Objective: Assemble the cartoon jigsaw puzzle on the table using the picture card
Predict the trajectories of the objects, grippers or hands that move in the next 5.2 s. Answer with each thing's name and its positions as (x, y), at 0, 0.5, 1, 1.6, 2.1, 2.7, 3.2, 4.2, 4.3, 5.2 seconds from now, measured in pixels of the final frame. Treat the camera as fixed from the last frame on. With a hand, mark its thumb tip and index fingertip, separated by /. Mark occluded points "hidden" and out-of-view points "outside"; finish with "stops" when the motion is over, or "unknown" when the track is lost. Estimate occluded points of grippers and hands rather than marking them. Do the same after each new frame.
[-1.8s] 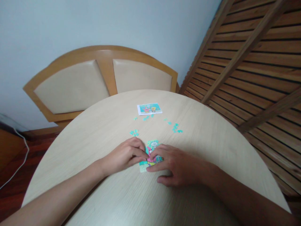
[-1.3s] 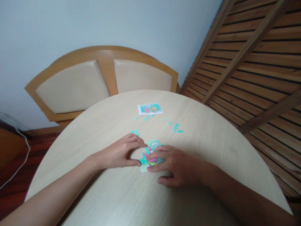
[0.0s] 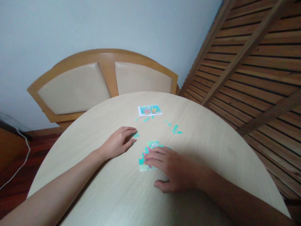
turquoise jigsaw piece: (180, 132) (179, 132) (179, 132) (173, 136) (171, 144) (181, 140) stops
left hand: (136, 140)/(139, 133) (137, 140)/(141, 138) (142, 150)/(147, 140) (142, 172)/(153, 159) (142, 173)/(154, 159) (142, 173)/(154, 160) (142, 173)/(154, 160) (142, 173)/(154, 159) (142, 173)/(155, 159) (141, 168)/(153, 157)
right hand: (156, 187)/(144, 166) (176, 133)/(173, 131) (181, 133)/(180, 133) (175, 138)/(171, 137) (170, 144)/(169, 145) (179, 132)/(176, 129) (175, 134)/(174, 133) (177, 132)/(175, 130) (177, 130)/(175, 126) (177, 132)/(173, 130)

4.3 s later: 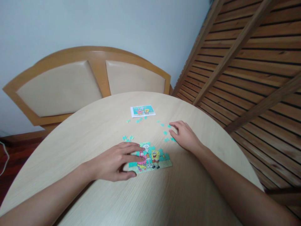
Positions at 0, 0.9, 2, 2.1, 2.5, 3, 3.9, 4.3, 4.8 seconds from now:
turquoise jigsaw piece: (169, 126) (167, 132) (164, 142) (164, 146) (164, 147) (164, 148) (168, 151) stops
left hand: (134, 177)/(147, 161) (133, 172)/(146, 159) (134, 171)/(146, 159) (134, 171)/(146, 159) (134, 171)/(146, 159) (134, 171)/(146, 159) (137, 175)/(149, 160) (134, 150)/(139, 137) (129, 137)/(125, 129)
right hand: (170, 130)/(168, 126) (170, 132)/(166, 131) (165, 143)/(163, 143) (165, 147)/(162, 147) (165, 148)/(162, 149) (166, 149)/(162, 151) (165, 133)/(162, 126) (160, 135)/(159, 125) (163, 132)/(160, 126)

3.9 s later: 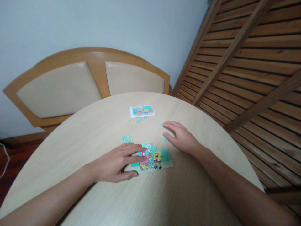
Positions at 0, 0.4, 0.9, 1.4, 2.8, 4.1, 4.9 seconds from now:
turquoise jigsaw piece: hidden hidden hidden hidden (156, 137) (160, 146) (158, 147)
left hand: (136, 176)/(149, 160) (134, 150)/(138, 137) (128, 137)/(125, 130) (129, 137)/(128, 128) (130, 141)/(132, 142) (136, 175)/(148, 165) (135, 174)/(148, 165)
right hand: (164, 133)/(161, 126) (160, 135)/(159, 125) (162, 132)/(160, 126) (156, 133)/(155, 122) (160, 136)/(154, 130) (162, 146)/(160, 148) (159, 146)/(158, 146)

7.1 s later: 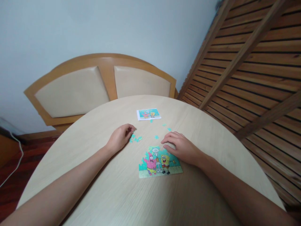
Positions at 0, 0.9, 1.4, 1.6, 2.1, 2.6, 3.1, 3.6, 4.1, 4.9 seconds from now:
pale turquoise jigsaw piece: (135, 129) (132, 132) (142, 135) (152, 147) (157, 146) (160, 147) (161, 147) (161, 148) hidden hidden
left hand: (132, 132)/(135, 130) (132, 132)/(131, 133) (141, 135)/(142, 137) (152, 150)/(149, 149) (154, 157)/(156, 154) (154, 173)/(160, 165) (154, 173)/(161, 165) (154, 173)/(161, 165) (154, 174)/(161, 165) (141, 141)/(142, 138)
right hand: (164, 145)/(162, 145) (165, 145)/(162, 145) (162, 146)/(159, 144) (155, 152)/(152, 146) (163, 144)/(157, 145) (162, 145)/(161, 145) (163, 146)/(161, 146) (162, 147)/(161, 147) (162, 146)/(157, 141) (164, 144)/(158, 140)

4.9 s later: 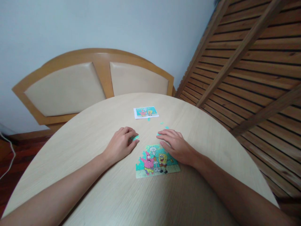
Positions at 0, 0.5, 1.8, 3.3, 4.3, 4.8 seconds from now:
turquoise jigsaw piece: (136, 137) (137, 141) (138, 143) (144, 146) stops
left hand: (138, 140)/(139, 136) (140, 142)/(140, 141) (137, 145)/(139, 142) (141, 147)/(141, 145) (143, 150)/(142, 147) (143, 149)/(141, 145)
right hand: (161, 142)/(156, 138) (158, 154)/(156, 140) (160, 154)/(157, 139) (151, 155)/(144, 148) (151, 153)/(143, 148) (147, 146)/(144, 143)

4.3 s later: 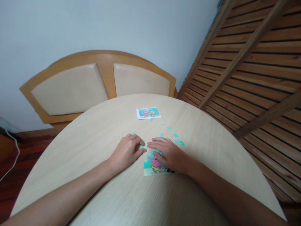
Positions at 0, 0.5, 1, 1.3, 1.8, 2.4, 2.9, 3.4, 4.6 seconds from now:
left hand: (146, 150)/(144, 147) (146, 149)/(144, 145) (147, 150)/(145, 147) (147, 150)/(145, 147) (147, 149)/(146, 146) (147, 149)/(147, 146) (148, 152)/(150, 151) (133, 135)/(134, 134) (147, 153)/(148, 147)
right hand: (154, 153)/(146, 148) (150, 146)/(147, 143) (150, 147)/(149, 144) (149, 147)/(149, 144) (151, 146)/(147, 146) (155, 156)/(146, 149) (156, 167)/(153, 150) (172, 134)/(169, 132) (166, 135)/(165, 136)

